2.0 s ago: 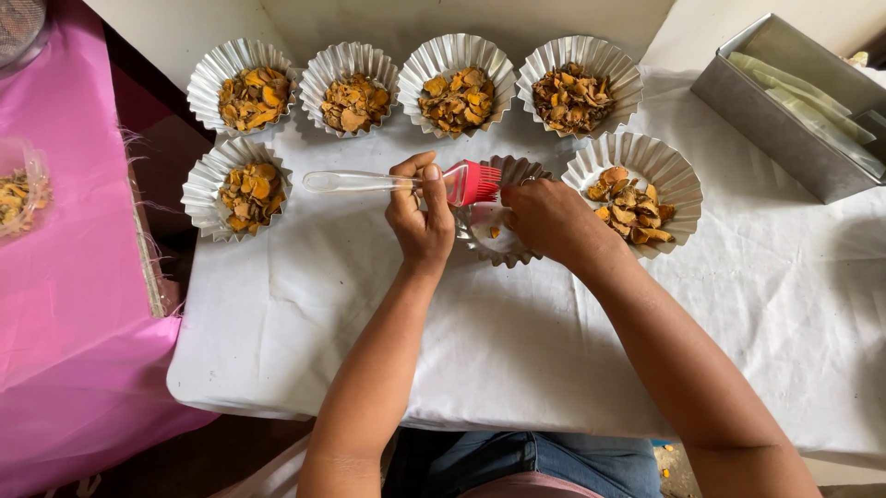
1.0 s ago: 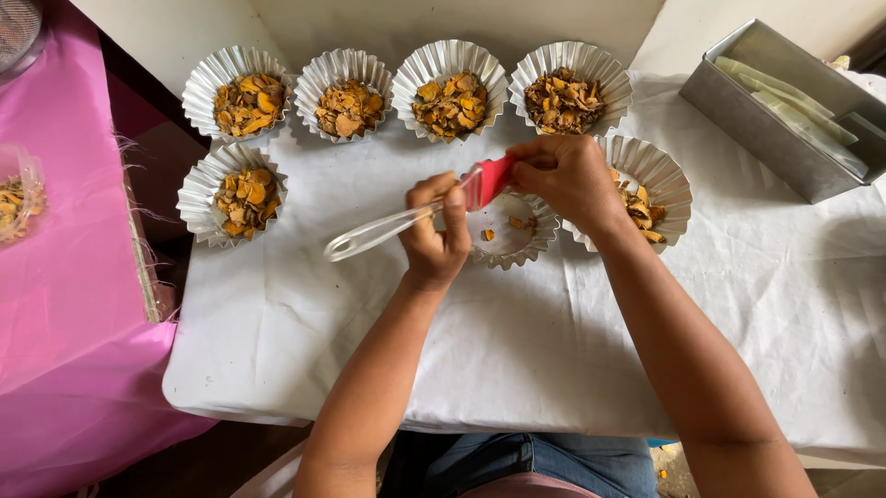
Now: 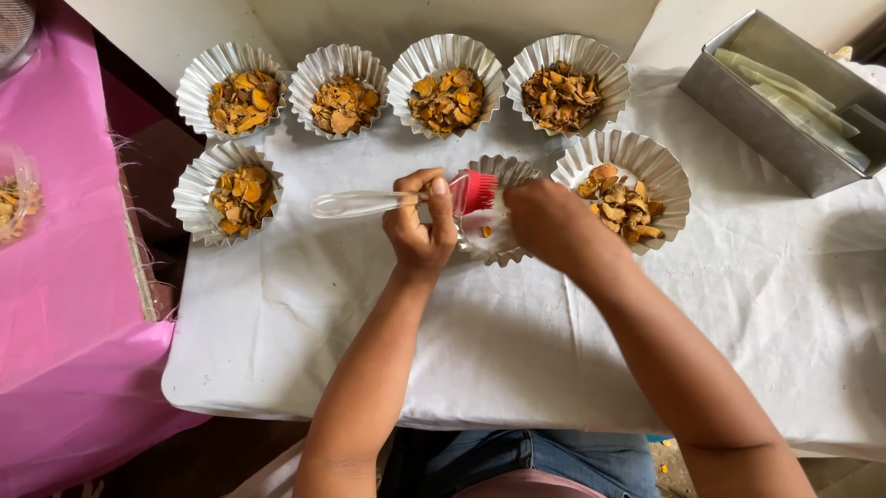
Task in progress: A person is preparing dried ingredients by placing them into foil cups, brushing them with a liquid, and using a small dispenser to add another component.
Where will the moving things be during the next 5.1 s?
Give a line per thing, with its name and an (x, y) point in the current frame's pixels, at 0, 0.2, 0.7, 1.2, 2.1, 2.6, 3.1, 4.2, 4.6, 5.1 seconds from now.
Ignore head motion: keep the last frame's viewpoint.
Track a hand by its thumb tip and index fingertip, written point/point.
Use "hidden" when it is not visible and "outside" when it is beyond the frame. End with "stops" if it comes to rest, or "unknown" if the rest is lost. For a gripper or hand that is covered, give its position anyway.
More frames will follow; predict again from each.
red silicone brush with clear handle: (413, 199) (406, 197) (393, 204) (428, 206) (401, 192) (424, 207) (429, 209) (424, 182) (424, 181) (397, 191)
left hand: (439, 183)/(443, 175) (430, 178)/(433, 170) (410, 187)/(413, 174) (453, 189)/(456, 182) (422, 174)/(423, 164) (443, 190)/(438, 177) (456, 194)/(455, 181) (453, 172)/(450, 160) (453, 172)/(450, 158) (413, 177)/(419, 164)
right hand: (526, 225)/(521, 229) (520, 225)/(513, 223) (506, 196)/(504, 187) (537, 163)/(544, 143) (491, 232)/(489, 228) (507, 171)/(507, 157) (502, 175)/(506, 152) (516, 234)/(515, 235) (523, 226)/(514, 229) (523, 183)/(526, 176)

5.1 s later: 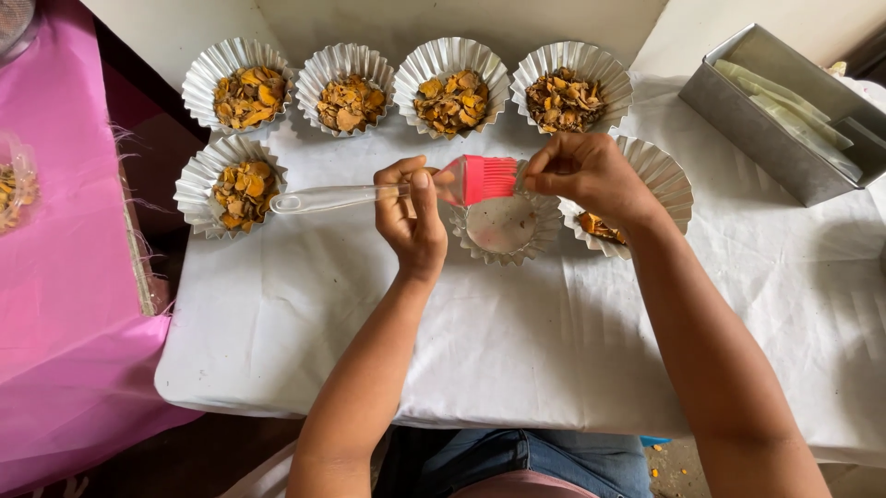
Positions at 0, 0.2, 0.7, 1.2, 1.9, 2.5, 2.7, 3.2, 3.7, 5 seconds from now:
red silicone brush with clear handle: (404, 190) (418, 188) (416, 180) (418, 178) (419, 178) (415, 178) (416, 177) (415, 177) (425, 186) (348, 179)
empty fluted metal cup: (504, 213) (504, 213) (504, 213) (504, 213) (504, 213) (504, 213) (504, 213) (504, 213) (504, 213) (527, 205)
left hand: (421, 176)/(427, 163) (445, 176)/(445, 165) (444, 175)/(441, 158) (449, 170)/(445, 159) (448, 170)/(446, 158) (447, 169)/(443, 157) (447, 168)/(443, 155) (447, 169)/(442, 157) (456, 176)/(453, 164) (348, 171)/(343, 152)
right hand: (527, 185)/(530, 179) (532, 181)/(536, 168) (650, 187)/(631, 201) (533, 215)/(536, 218) (535, 213)/(534, 209) (537, 215)/(533, 214) (528, 212)/(524, 212) (520, 223)/(529, 218) (537, 163)/(539, 172) (537, 256)/(548, 268)

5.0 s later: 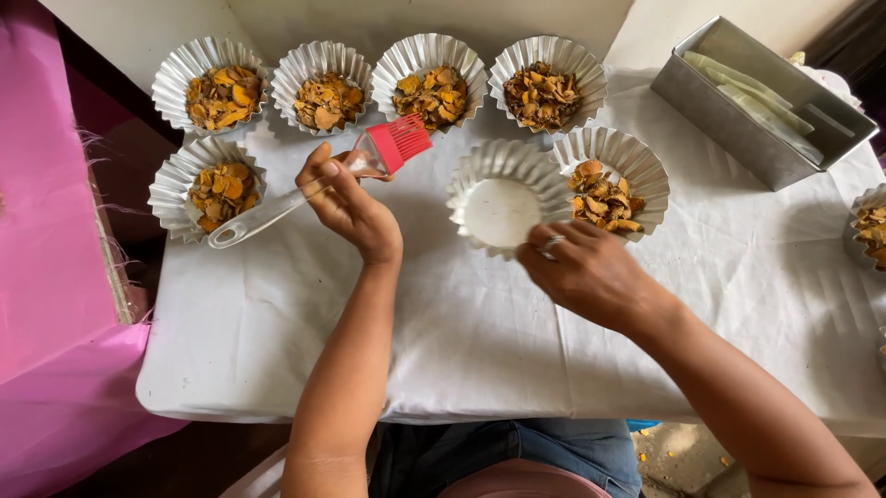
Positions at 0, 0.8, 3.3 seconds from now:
red silicone brush with clear handle: (330, 178) (408, 191) (553, 266)
empty fluted metal cup: (509, 199) (762, 229) (762, 229)
fluted metal cup of dried slices: (869, 232) (869, 232) (832, 108)
left hand: (329, 170)/(323, 151) (427, 180)/(421, 153) (577, 283)/(590, 276)
right hand: (521, 249)/(532, 260) (704, 282)/(719, 242) (817, 88)/(813, 96)

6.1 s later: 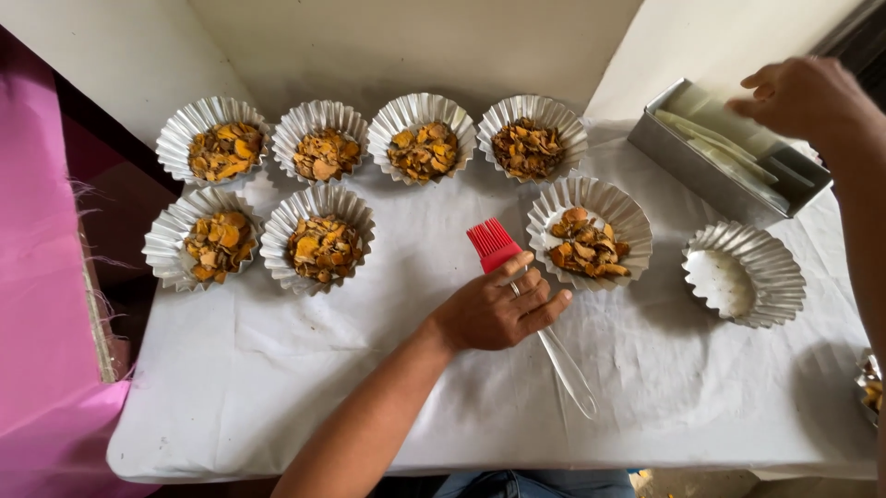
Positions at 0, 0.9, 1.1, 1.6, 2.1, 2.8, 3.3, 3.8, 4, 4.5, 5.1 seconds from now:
red silicone brush with clear handle: (526, 307) (527, 306) (526, 305) (531, 306) (535, 305) (534, 305) (534, 306) (567, 344) (558, 335) (568, 313) (547, 315)
fluted metal cup of dried slices: (872, 390) (872, 390) (872, 390) (872, 390) (872, 390) (872, 390) (872, 390) (497, 317) (365, 292) (219, 344) (197, 365)
left hand: (542, 304)/(567, 293) (544, 304)/(569, 296) (544, 305)/(569, 295) (546, 302)/(567, 290) (551, 300)/(574, 288) (551, 305)/(574, 296) (554, 309)/(570, 299) (585, 348)/(599, 343) (579, 317)/(586, 327) (537, 319)/(542, 315) (565, 311)/(584, 303)

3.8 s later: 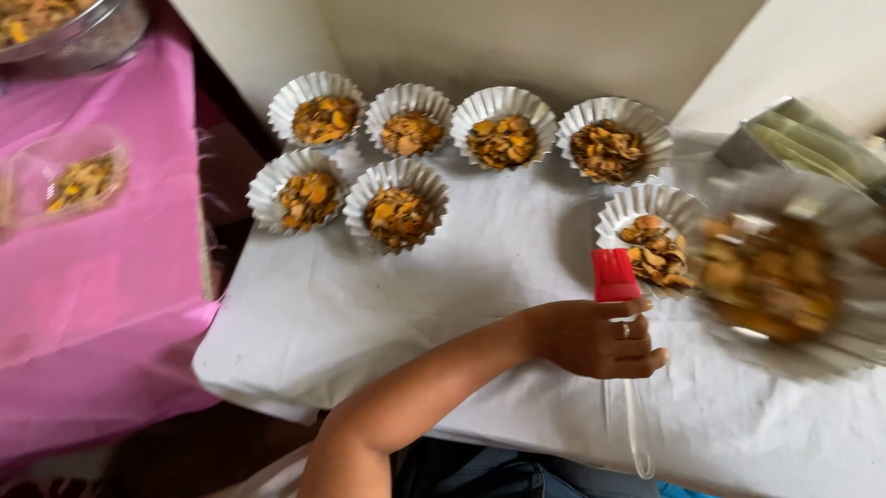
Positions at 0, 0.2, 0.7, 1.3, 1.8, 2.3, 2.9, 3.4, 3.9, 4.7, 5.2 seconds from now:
red silicone brush with clear handle: (626, 349) (617, 339) (632, 318) (611, 316) (592, 268) (554, 266) (400, 196) (398, 199) (406, 199) stops
empty fluted metal cup: (835, 304) (835, 304) (835, 304) (833, 306) outside outside stops
fluted metal cup of dried slices: (653, 242) (653, 242) (653, 242) (653, 242) (653, 242) (625, 253) (581, 285) (572, 289) (579, 288) (572, 239) (572, 239)
fluted metal cup of dried slices: (543, 294) (440, 261) (297, 289) (283, 301) stops
small clear plastic bag: hidden hidden hidden hidden hidden hidden hidden hidden (870, 109) (655, 239) (677, 268)
left hand: (644, 357)/(659, 355) (641, 326)/(647, 337) (596, 320)/(602, 318) (629, 316)/(650, 311) (607, 270)/(619, 255) (562, 263)/(560, 264) (397, 196)/(408, 173) (379, 202)/(407, 169) (587, 345)/(560, 298) (629, 235)/(625, 220) (634, 255)/(633, 248)

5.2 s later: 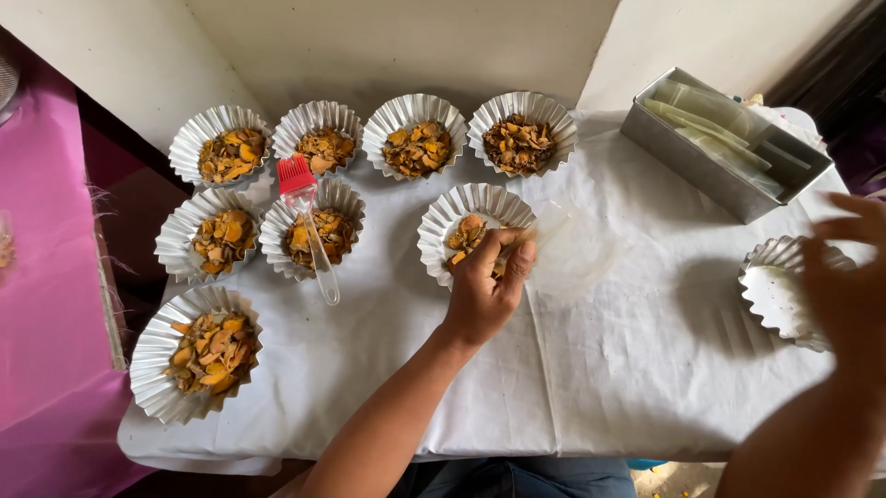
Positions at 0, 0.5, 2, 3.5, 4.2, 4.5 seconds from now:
small clear plastic bag: (570, 253) (586, 263) (545, 238) (568, 225) (552, 230) (551, 229)
left hand: (529, 247)/(530, 240) (544, 257)/(544, 246) (561, 281)/(540, 259) (512, 262)/(483, 226) (486, 242)/(485, 236) (496, 224)/(495, 222)

